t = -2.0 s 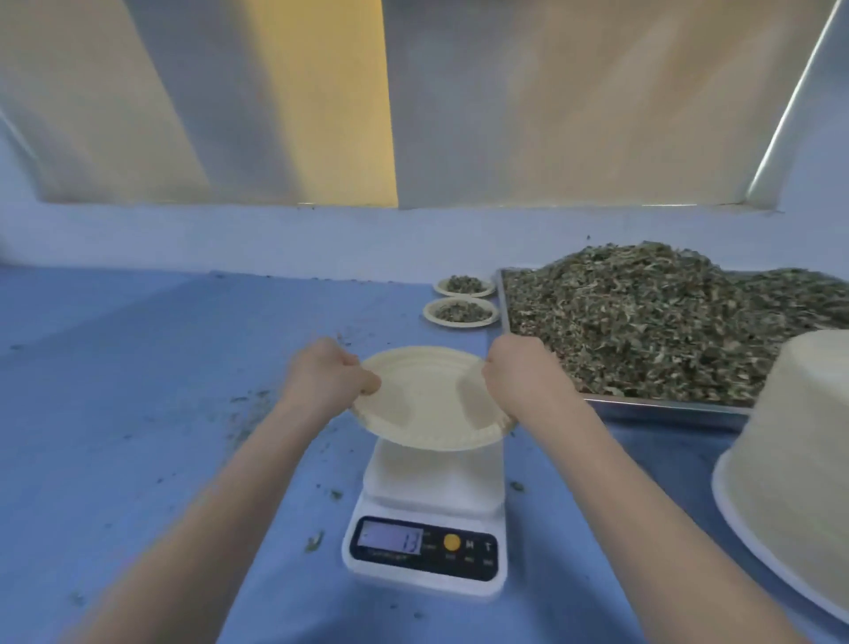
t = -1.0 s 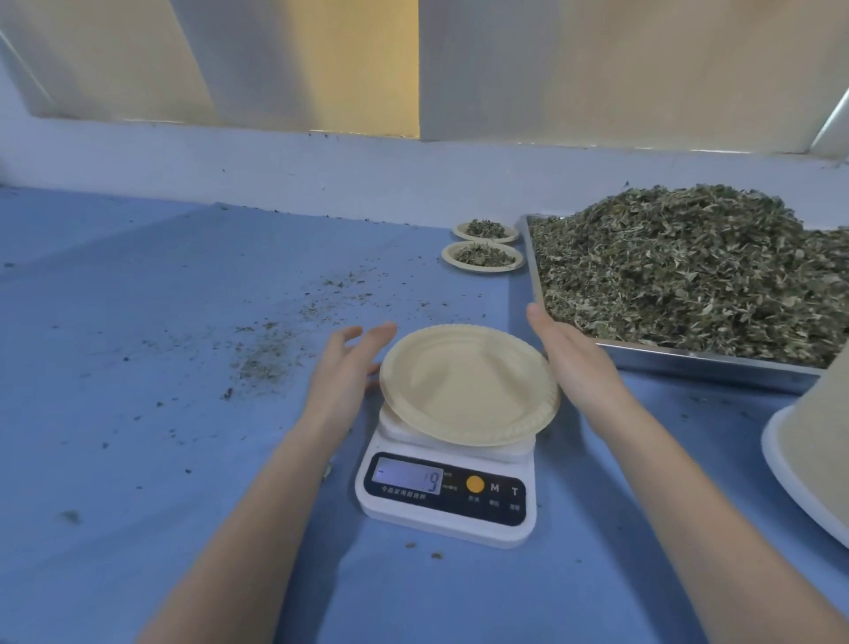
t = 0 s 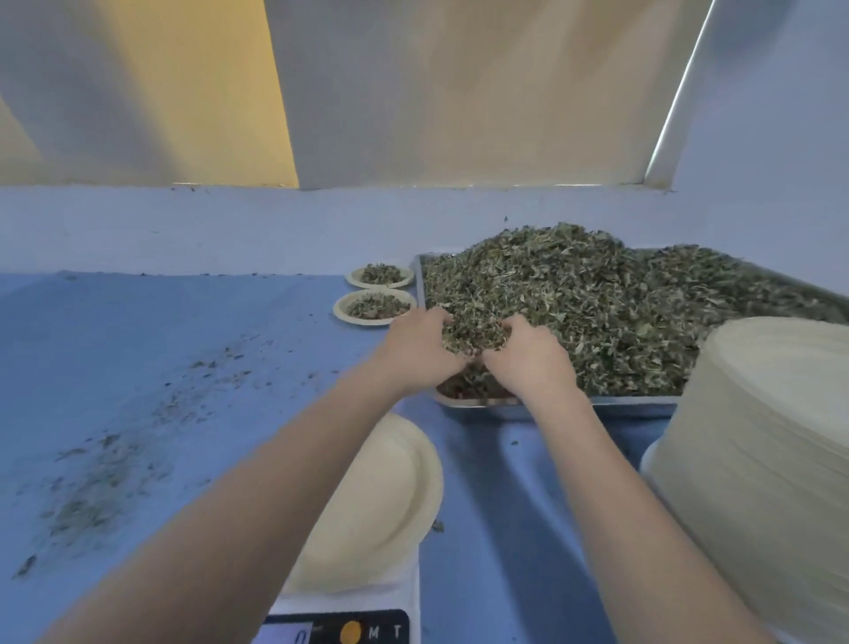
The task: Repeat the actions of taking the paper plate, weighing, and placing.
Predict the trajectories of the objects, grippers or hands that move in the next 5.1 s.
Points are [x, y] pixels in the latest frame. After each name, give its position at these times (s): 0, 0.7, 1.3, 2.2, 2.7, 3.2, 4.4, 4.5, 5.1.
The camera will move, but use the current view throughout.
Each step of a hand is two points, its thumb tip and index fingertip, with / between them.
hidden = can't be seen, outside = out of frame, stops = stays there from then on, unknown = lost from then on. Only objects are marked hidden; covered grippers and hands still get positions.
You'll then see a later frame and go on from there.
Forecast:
handful of dried leaves: [474, 335] [481, 371] [431, 326] [352, 482] stops
pinch of dried leaves: hidden hidden hidden hidden hidden hidden [399, 349] [441, 333] hidden
left hand: [463, 357]/[448, 319] [460, 409]/[459, 399] [415, 366]/[428, 330] [264, 410]/[289, 385] [294, 426]/[307, 392] [212, 424]/[223, 389] [330, 362]/[354, 338] [370, 345]/[395, 323] [246, 435]/[270, 398]
right hand: [483, 347]/[506, 325] [458, 398]/[468, 378] [420, 352]/[414, 328] [357, 391]/[351, 391] [338, 431]/[345, 380] [299, 415]/[315, 407] [387, 307]/[396, 322] [429, 286]/[436, 298] [409, 383]/[434, 426]

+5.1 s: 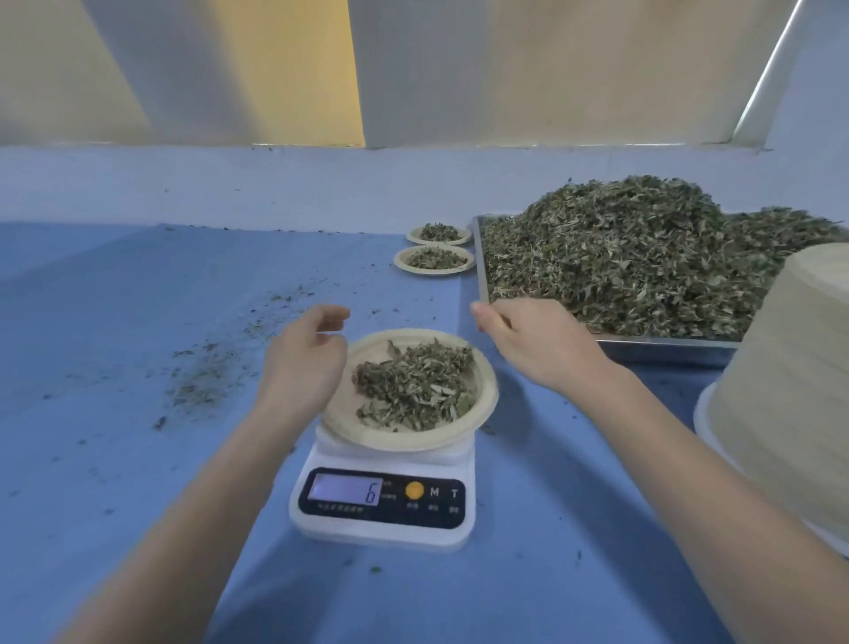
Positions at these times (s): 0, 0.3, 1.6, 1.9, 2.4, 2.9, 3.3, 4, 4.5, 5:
beige paper plate: [410, 390] [407, 383] [426, 289] stops
beige paper plate: [828, 270] [828, 270] [828, 270] [828, 270] [828, 270] outside [708, 227] [406, 383] [417, 387] [417, 387]
handful of dried leaves: [417, 385] [415, 376] [429, 288] stops
left hand: [329, 336]/[349, 308] [332, 358]/[338, 356] [385, 284]/[372, 286] [410, 243]/[415, 234] [808, 202]/[816, 216] [792, 257]/[819, 241] [624, 189]/[633, 190] [348, 353]/[348, 332] [327, 341]/[329, 349] [366, 328]/[326, 291]
right hand: [474, 301]/[493, 345] [470, 336]/[484, 366] [419, 277]/[465, 274] [430, 239]/[444, 233] outside outside [845, 198]/outside [457, 344]/[464, 345] [468, 279]/[459, 321] [456, 283]/[465, 305]

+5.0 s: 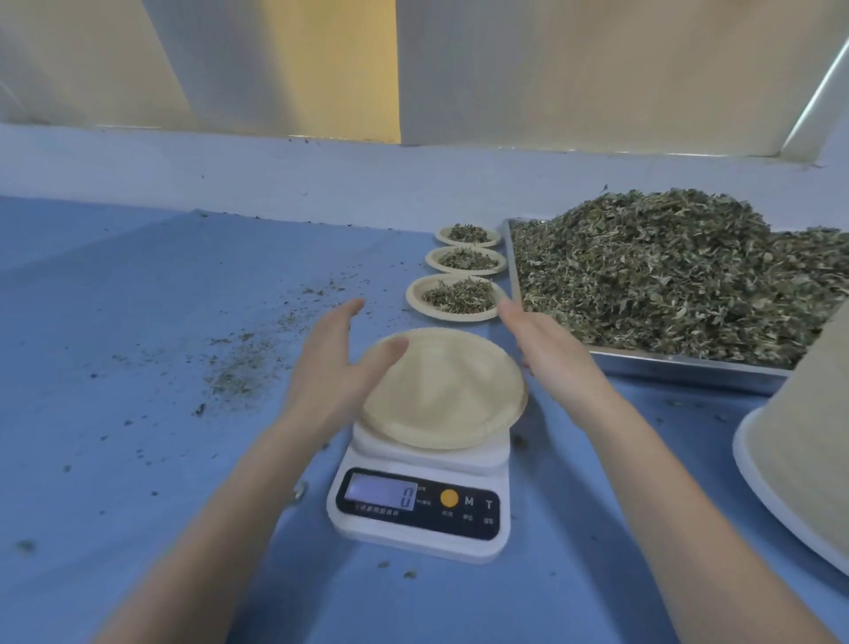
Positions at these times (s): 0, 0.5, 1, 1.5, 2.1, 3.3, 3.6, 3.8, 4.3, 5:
beige paper plate: [442, 388] [442, 388] [442, 388] [442, 388] [442, 388] [442, 388] [442, 388] [446, 389] [400, 283] [369, 225]
handful of dried leaves: hidden [558, 308] [577, 321] [575, 307] [507, 259] [447, 386] [447, 386] [449, 386] [407, 277] [376, 221]
left hand: [405, 334]/[365, 294] [535, 307]/[547, 296] [557, 346]/[558, 324] [559, 319]/[561, 303] [487, 296]/[524, 285] [386, 331]/[388, 309] [377, 336]/[369, 311] [387, 349]/[368, 328] [334, 279]/[335, 258] [331, 222]/[331, 223]
right hand: [497, 295]/[499, 315] [568, 304]/[555, 285] [573, 343]/[575, 326] [561, 331]/[566, 313] [506, 293]/[493, 277] [437, 331]/[426, 310] [447, 318]/[460, 311] [494, 316]/[527, 384] [474, 275]/[467, 280] [408, 232]/[411, 233]

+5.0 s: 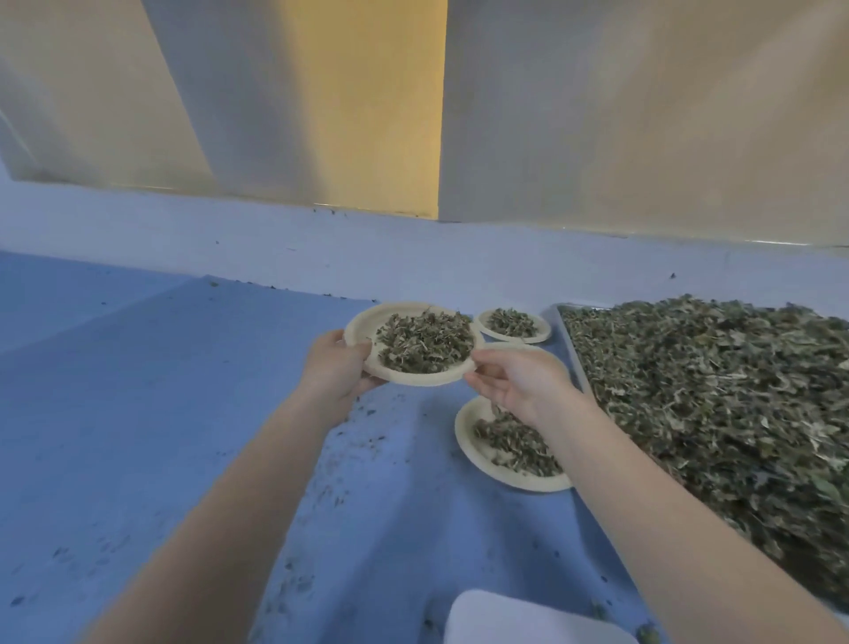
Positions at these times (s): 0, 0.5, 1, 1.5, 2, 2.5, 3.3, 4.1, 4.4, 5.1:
beige paper plate: [415, 344] [424, 327] [429, 317] [438, 321] stops
handful of dried leaves: [424, 341] [426, 325] [427, 316] [440, 318] stops
left hand: [369, 344]/[367, 339] [388, 351]/[381, 354] [386, 348]/[386, 344] [450, 354]/[450, 340] outside outside outside [456, 622]/[419, 585] [405, 606]/[386, 588] outside/[385, 578]

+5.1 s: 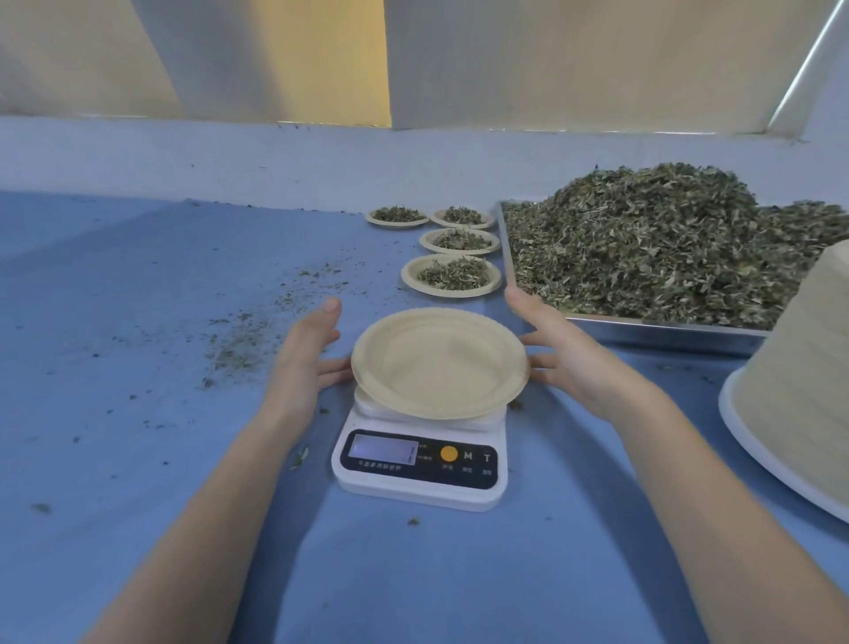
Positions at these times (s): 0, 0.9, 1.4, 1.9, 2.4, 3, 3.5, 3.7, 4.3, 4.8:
handful of dried leaves: hidden hidden hidden [554, 288] [558, 292] [563, 296] [564, 253] [541, 227] [444, 362] [444, 362]
left hand: [339, 296]/[334, 297] [356, 309]/[332, 289] [424, 308]/[393, 258] [522, 292]/[531, 270] [538, 292]/[530, 262] [551, 329]/[552, 313] [543, 285]/[556, 246] [517, 268]/[534, 243] [421, 334]/[434, 264] [434, 286]/[461, 244]
right hand: [509, 293]/[495, 301] [478, 458]/[518, 315] [535, 288]/[539, 265] [593, 290]/[568, 274] [535, 279]/[533, 274] [552, 326]/[543, 289] [555, 273]/[552, 257] [533, 251]/[531, 242] [454, 338]/[439, 272] [472, 321]/[466, 283]

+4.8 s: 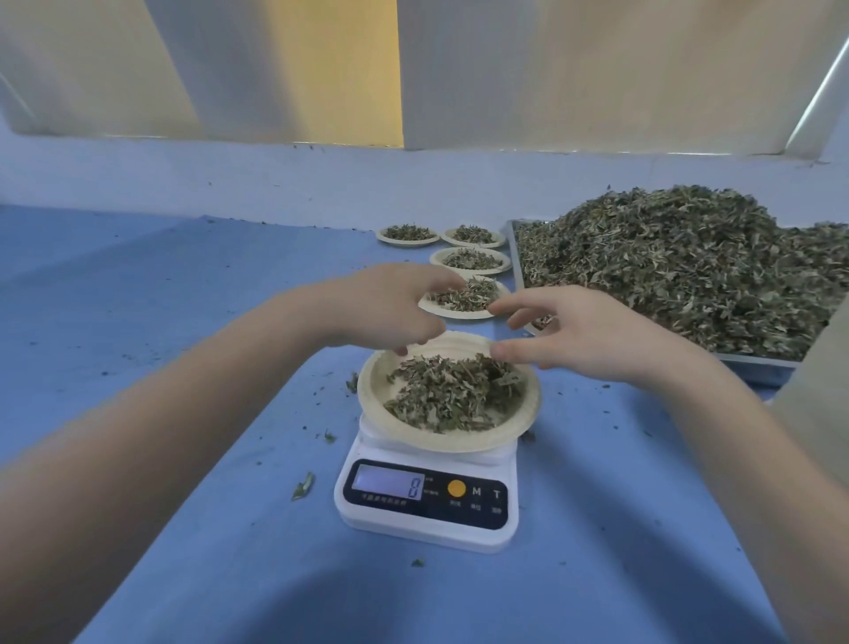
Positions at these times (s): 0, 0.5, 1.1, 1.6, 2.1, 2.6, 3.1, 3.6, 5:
pinch of dried leaves: hidden hidden hidden hidden [556, 282] [475, 294] [464, 299] [470, 294] [448, 306]
left hand: [443, 312]/[472, 269] [451, 301]/[487, 278] [502, 288]/[529, 273] [486, 305]/[512, 284] [450, 295]/[477, 273] [384, 259]/[406, 279] [359, 285]/[387, 300] [344, 311]/[369, 330] [344, 313]/[368, 330]
right hand: [482, 350]/[476, 309] [470, 338]/[463, 311] [532, 313]/[529, 307] [541, 338]/[540, 333] [537, 279]/[532, 267] [438, 271]/[460, 283] [429, 267]/[449, 290] [417, 277]/[456, 293] [462, 320]/[421, 305]

